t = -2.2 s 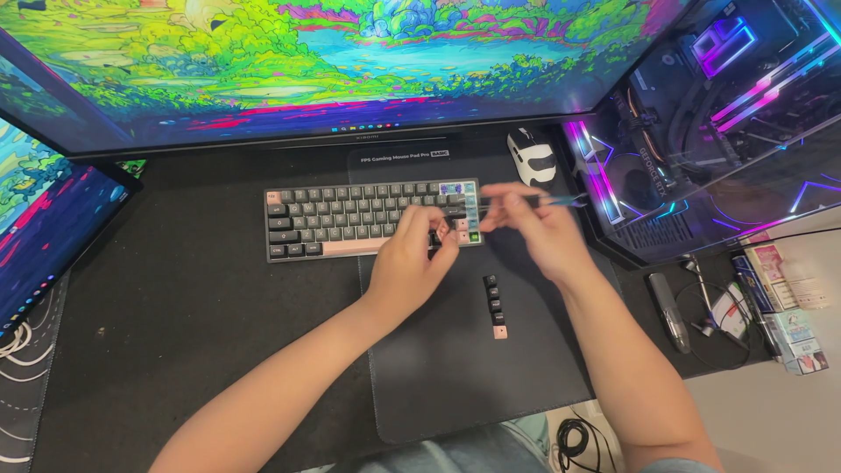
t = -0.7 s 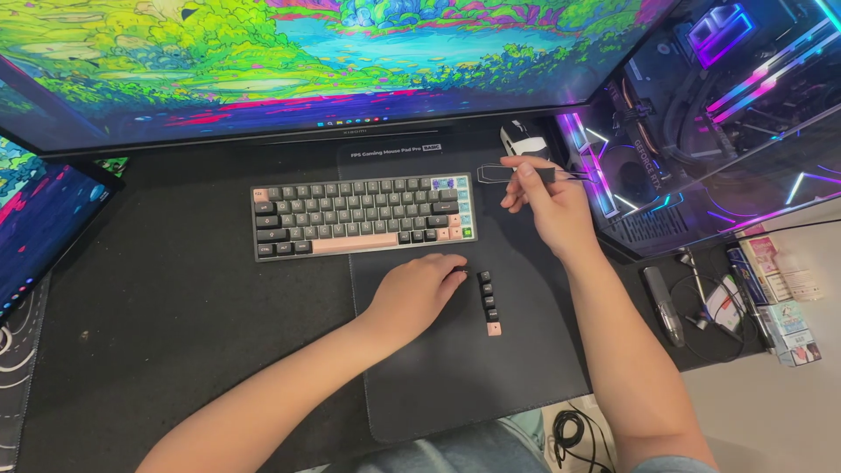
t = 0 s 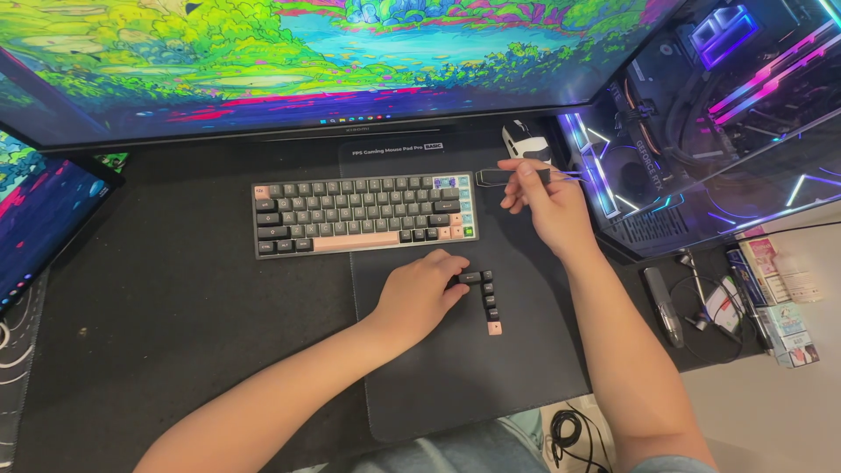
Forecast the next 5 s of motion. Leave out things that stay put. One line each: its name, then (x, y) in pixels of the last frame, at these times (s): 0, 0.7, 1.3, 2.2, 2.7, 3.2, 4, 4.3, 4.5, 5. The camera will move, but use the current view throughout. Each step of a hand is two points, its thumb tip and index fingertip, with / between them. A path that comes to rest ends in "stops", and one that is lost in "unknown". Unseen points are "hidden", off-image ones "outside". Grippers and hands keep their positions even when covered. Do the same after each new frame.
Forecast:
wire keycap puller with black handle: (532, 176) (521, 243) (505, 247) (520, 306) (502, 288) (523, 280) (504, 248) (500, 252) (505, 248) (534, 234)
wide black keycap: (470, 277) (469, 278) (468, 278) (467, 278) (465, 269) (459, 261) stops
small black keycap: (488, 276) (488, 276) (488, 277) (486, 276) (482, 269) (483, 269) (478, 255) stops
small black keycap: (493, 314) (493, 314) (493, 314) (493, 314) (486, 296) stops
pink keycap: (494, 328) (494, 328) (494, 328) (494, 328) (489, 308) stops
left hand: (460, 289)/(463, 267) (455, 295)/(455, 265) (452, 292)/(453, 272) (457, 298)/(457, 275) (454, 283)/(453, 268) (449, 275)/(448, 257) (457, 266)/(453, 248) (459, 265)/(452, 257) (461, 266)/(454, 257) (478, 292)/(473, 281)
right hand: (523, 164)/(503, 171) (514, 263)/(506, 256) (498, 281)/(503, 275) (509, 351)/(501, 267) (486, 327)/(484, 261) (505, 290)/(501, 279) (488, 262)/(486, 253) (485, 262)/(481, 248) (485, 260)/(484, 241) (525, 239)/(533, 230)

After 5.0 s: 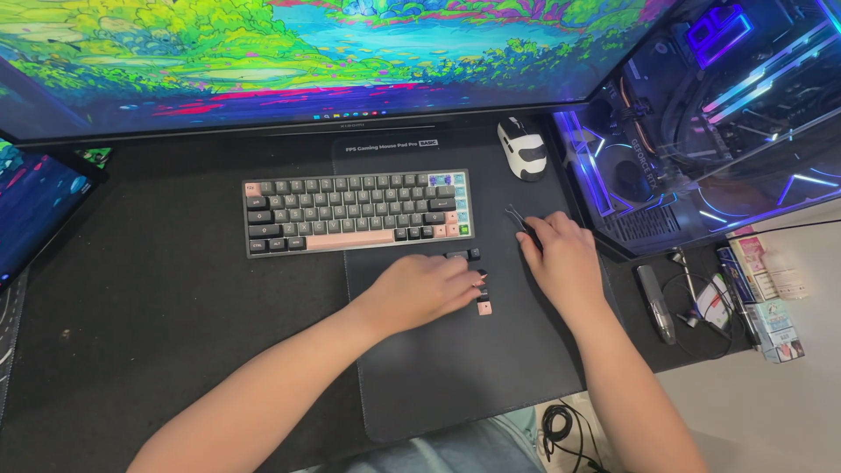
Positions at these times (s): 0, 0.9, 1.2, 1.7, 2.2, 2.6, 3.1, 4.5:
left hand: (475, 292)/(470, 281) (461, 294)/(444, 288) (458, 289)/(448, 284) (476, 272)/(479, 280) (471, 289)/(457, 298) (462, 288)/(453, 296) (466, 283)/(463, 279) (466, 280)/(455, 290)
right hand: (521, 237)/(529, 228) (486, 278)/(479, 270) (485, 273)/(476, 270) (491, 289)/(484, 265) (502, 283)/(496, 267) (498, 291)/(492, 271) (493, 285)/(488, 278) (486, 315)/(511, 304)

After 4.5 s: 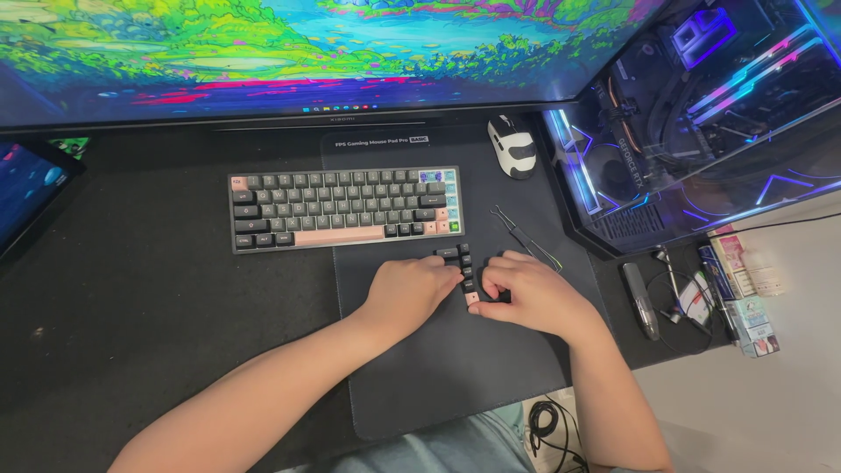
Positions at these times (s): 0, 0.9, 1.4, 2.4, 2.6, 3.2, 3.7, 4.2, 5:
wire keycap puller with black handle: (523, 238) (523, 238) (523, 238) (523, 238) (521, 234) (537, 224) (461, 152) (426, 151) (448, 149)
left hand: (456, 277)/(446, 288) (452, 284)/(457, 277) (456, 286)/(457, 277) (436, 258)/(432, 248) (438, 259)/(434, 250) (427, 219)/(423, 198) (388, 191)/(387, 174) (390, 192)/(395, 176) (411, 189)/(413, 174)
right hand: (477, 312)/(501, 301) (476, 314)/(495, 301) (474, 315)/(494, 303) (489, 300)/(506, 287) (519, 246)/(529, 230) (531, 235)/(529, 231) (439, 159)/(452, 161) (408, 167)/(416, 161) (428, 156)/(420, 166)

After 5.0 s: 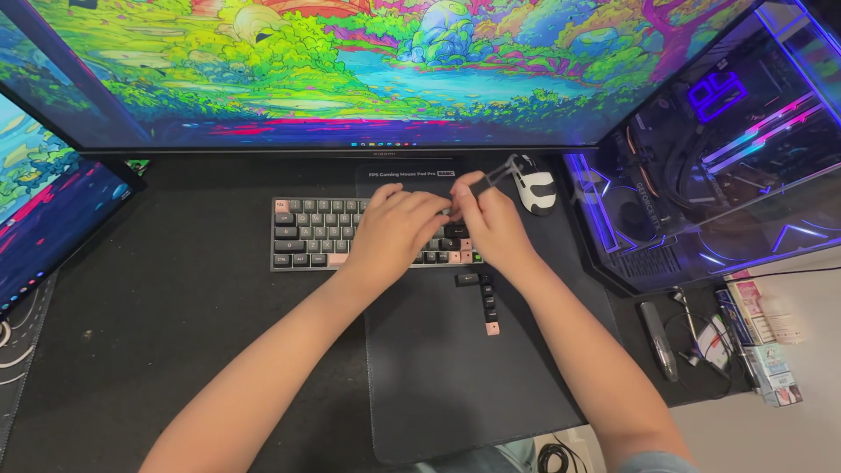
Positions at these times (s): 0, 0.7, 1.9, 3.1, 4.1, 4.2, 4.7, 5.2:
wire keycap puller with black handle: (484, 184) (526, 203) (507, 204) (502, 216) (446, 185) (448, 183) (462, 248) (463, 259)
grey keycap: (447, 213) hidden (451, 281) stops
grey keycap: (430, 205) (430, 205) (430, 205) (430, 205) hidden hidden (420, 273) (417, 270)
left hand: (442, 217)/(444, 204) (441, 282)/(446, 268) (329, 211)/(297, 184) (336, 229)/(311, 196) (389, 255)/(383, 222) (391, 255)/(386, 222) (421, 290)/(418, 258) (415, 282)/(417, 261)
right hand: (461, 188)/(451, 197) (507, 200)/(497, 202) (498, 221)/(486, 214) (491, 219)/(480, 218) (435, 197)/(433, 194) (437, 191)/(434, 193) (435, 249)/(427, 271) (433, 258)/(421, 264)

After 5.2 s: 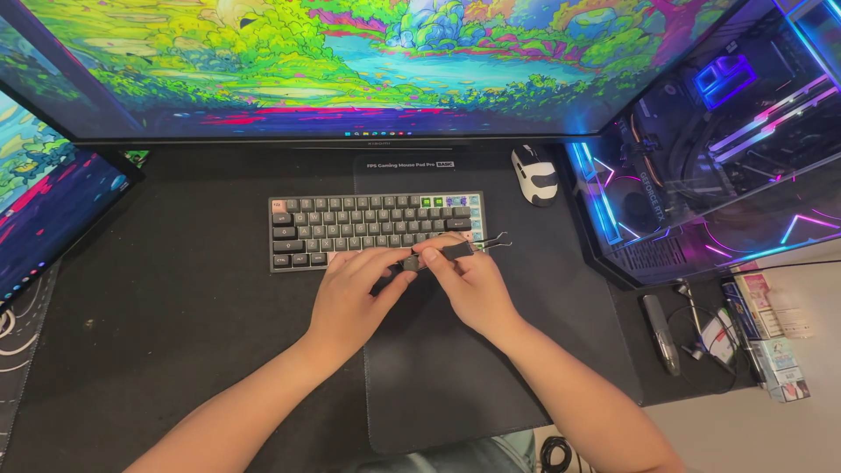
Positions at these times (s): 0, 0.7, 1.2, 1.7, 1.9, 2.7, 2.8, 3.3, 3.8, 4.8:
wire keycap puller with black handle: (456, 251) (463, 245) (464, 245) (518, 216) (517, 216) (475, 193) (458, 183) (425, 182) (434, 176) (480, 224)
grey keycap: (411, 263) (416, 263) (418, 268) (434, 277) stops
grey keycap: (414, 200) (414, 200) (414, 200) (414, 200) (414, 200) (414, 200) (414, 200) (412, 202) (409, 204) (420, 281)
left hand: (410, 275)/(411, 253) (407, 269)/(411, 256) (412, 273)/(414, 257) (432, 280)/(429, 272) (435, 278)/(433, 267) (408, 253)/(407, 230) (402, 249)/(399, 227) (399, 249)/(394, 226) (396, 246)/(393, 221) (420, 290)/(416, 276)
right hand: (427, 250)/(415, 256) (432, 247)/(421, 246) (430, 249)/(423, 247) (485, 217)/(474, 213) (485, 216)/(475, 213) (456, 193)/(456, 194) (437, 187)/(442, 188) (405, 193)/(414, 194) (415, 183)/(414, 194) (447, 222)/(439, 226)

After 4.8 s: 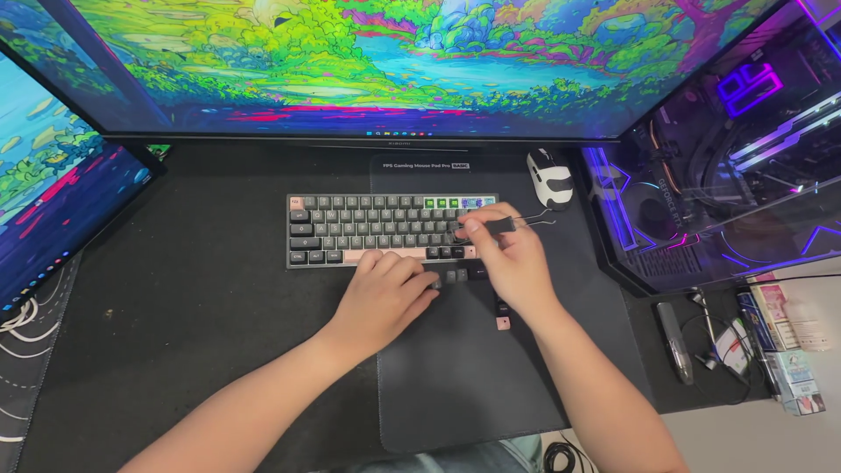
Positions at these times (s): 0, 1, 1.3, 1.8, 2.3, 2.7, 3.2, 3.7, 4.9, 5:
wire keycap puller with black handle: (499, 226) (502, 218) (496, 213) (447, 180) (423, 187) (422, 188) (443, 198) (477, 245) (525, 227) (523, 227)
grey keycap: (418, 201) (418, 201) (418, 201) (418, 201) (417, 208) (416, 214) (414, 222) (422, 255) (426, 278) (425, 278)
left hand: (436, 290)/(432, 277) (436, 284)/(436, 268) (438, 285)/(436, 267) (401, 241)/(401, 223) (406, 242)/(405, 225) (405, 241)/(405, 226) (408, 243)/(401, 217) (421, 265)/(426, 241) (423, 288)/(423, 272) (422, 287)/(422, 271)
right hand: (466, 224)/(458, 227) (492, 208)/(464, 217) (482, 209)/(470, 206) (429, 179)/(434, 194) (411, 197)/(414, 194) (415, 195)/(417, 193) (419, 199)/(418, 209) (447, 240)/(434, 251) (495, 211)/(479, 219) (493, 213)/(478, 219)

